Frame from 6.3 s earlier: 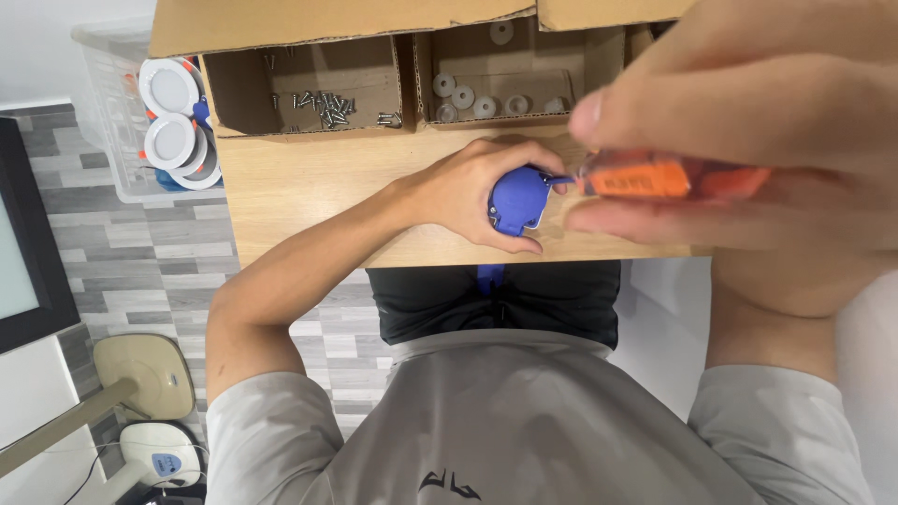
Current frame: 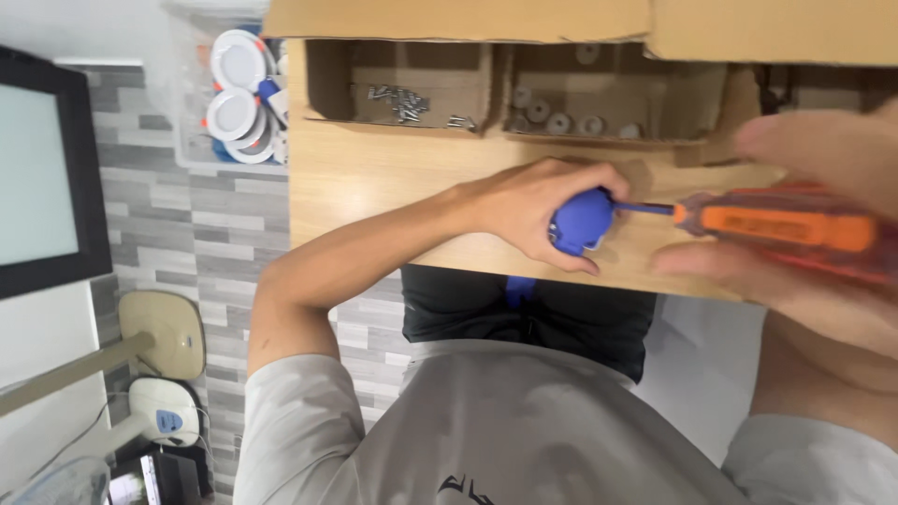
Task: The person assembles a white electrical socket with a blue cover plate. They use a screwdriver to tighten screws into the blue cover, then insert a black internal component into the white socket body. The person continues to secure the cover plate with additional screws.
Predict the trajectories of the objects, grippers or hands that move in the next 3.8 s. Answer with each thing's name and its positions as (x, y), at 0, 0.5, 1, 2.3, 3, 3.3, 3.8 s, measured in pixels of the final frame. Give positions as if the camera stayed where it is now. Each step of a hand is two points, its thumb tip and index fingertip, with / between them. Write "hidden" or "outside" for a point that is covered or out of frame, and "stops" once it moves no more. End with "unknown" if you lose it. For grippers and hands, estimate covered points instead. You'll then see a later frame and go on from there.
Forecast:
orange-handled screwdriver: (751, 220) (699, 145) (662, 93) (553, 57) (544, 47) (534, 43) (746, 88)
white socket with blue cover: (581, 222) (573, 214) (569, 212) (573, 208) (572, 209) (570, 203) (574, 217)
small silver screw: hidden hidden hidden outside outside outside (482, 88)
left hand: (593, 278)/(618, 201) (588, 267)/(605, 204) (589, 250)/(601, 193) (593, 254)/(622, 172) (594, 257)/(622, 167) (591, 254)/(616, 168) (603, 284)/(624, 217)

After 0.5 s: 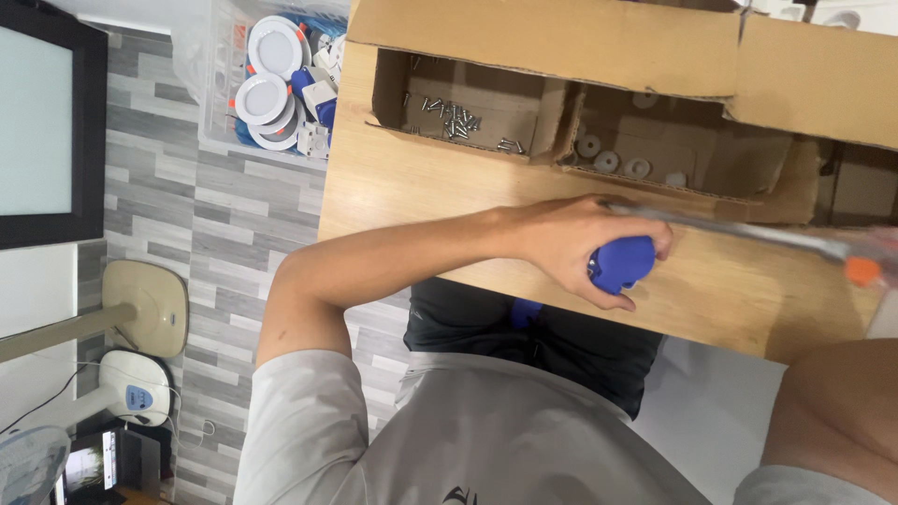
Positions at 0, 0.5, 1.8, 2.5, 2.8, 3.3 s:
orange-handled screwdriver: (750, 216) (714, 159) (640, 120) (634, 110) (623, 105) (785, 162)
small silver screw: hidden hidden (499, 35) (499, 35) (505, 34) (530, 122)
left hand: (626, 316)/(652, 258) (628, 299)/(648, 246) (631, 303)/(670, 229) (631, 306)/(671, 224) (630, 303)/(666, 225) (649, 339)/(683, 280)

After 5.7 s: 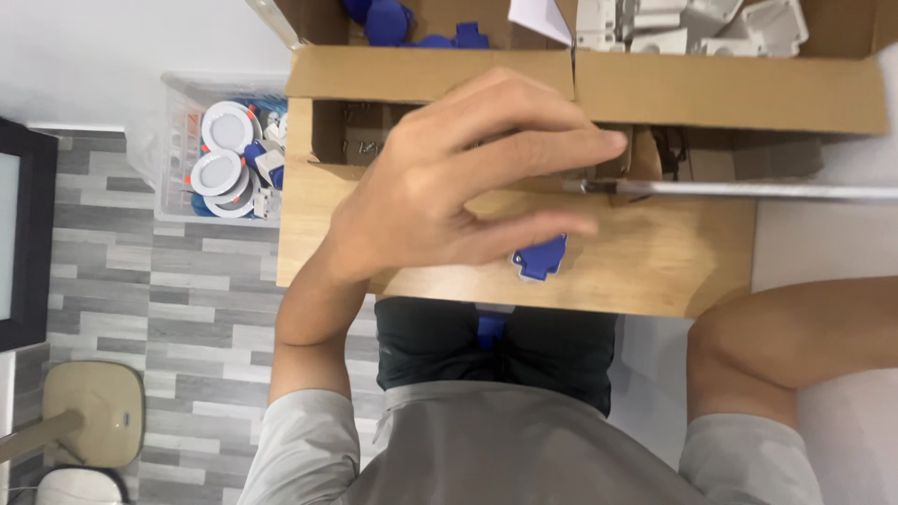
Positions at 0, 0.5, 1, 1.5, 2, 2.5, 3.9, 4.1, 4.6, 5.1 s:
orange-handled screwdriver: hidden (747, 264) (676, 244) (664, 210) (656, 202) (650, 210) (641, 219) (635, 223) (642, 241) (636, 215)
white socket with blue cover: (540, 255) (537, 267) (532, 246) stops
small silver screw: hidden (596, 262) (569, 247) (562, 225) (557, 227) stops
left hand: (600, 209)/(607, 151) (517, 286)/(578, 266) (542, 267)/(555, 233) (549, 268)/(547, 226) stops

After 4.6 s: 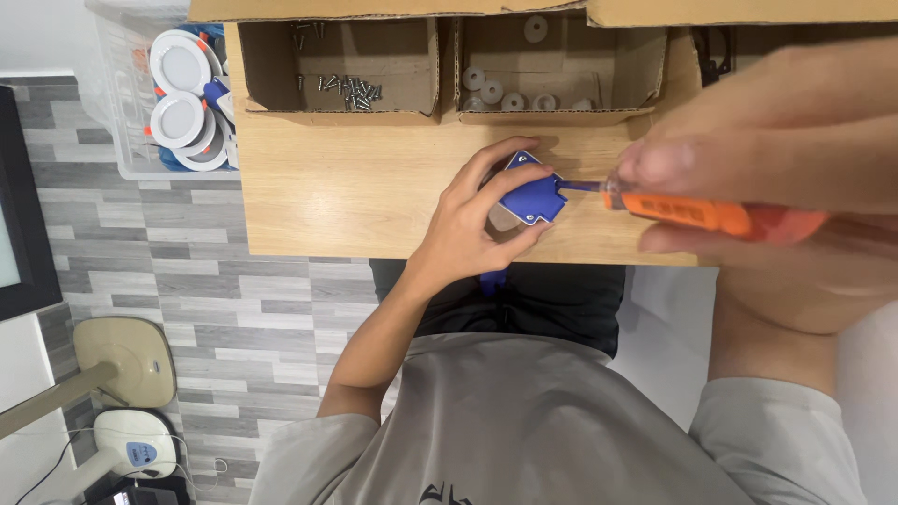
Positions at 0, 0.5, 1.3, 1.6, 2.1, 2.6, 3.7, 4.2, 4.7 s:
orange-handled screwdriver: (676, 209) (668, 168) (664, 156) (658, 188) (664, 203) (689, 241) (669, 237) (631, 183) (757, 176)
right hand: (628, 232)/(627, 148) (616, 277)/(626, 90) (617, 217)/(639, 83) (611, 187)/(597, 135) (581, 194)/(667, 133) (613, 289)/(609, 154) (773, 55)/(688, 44) (768, 117)/(677, 118) (807, 203)/(726, 203)

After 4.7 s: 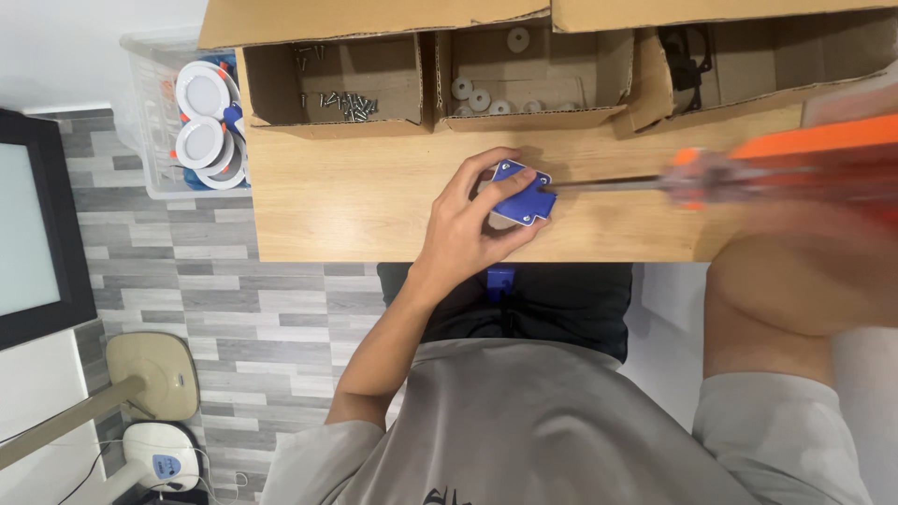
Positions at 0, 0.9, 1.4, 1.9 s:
orange-handled screwdriver: (744, 171) outside (888, 99) outside
white socket with blue cover: (519, 196) (729, 177) (598, 37) (632, 5)
right hand: (794, 196)/(715, 200) outside (627, 189)/outside (666, 124)/outside

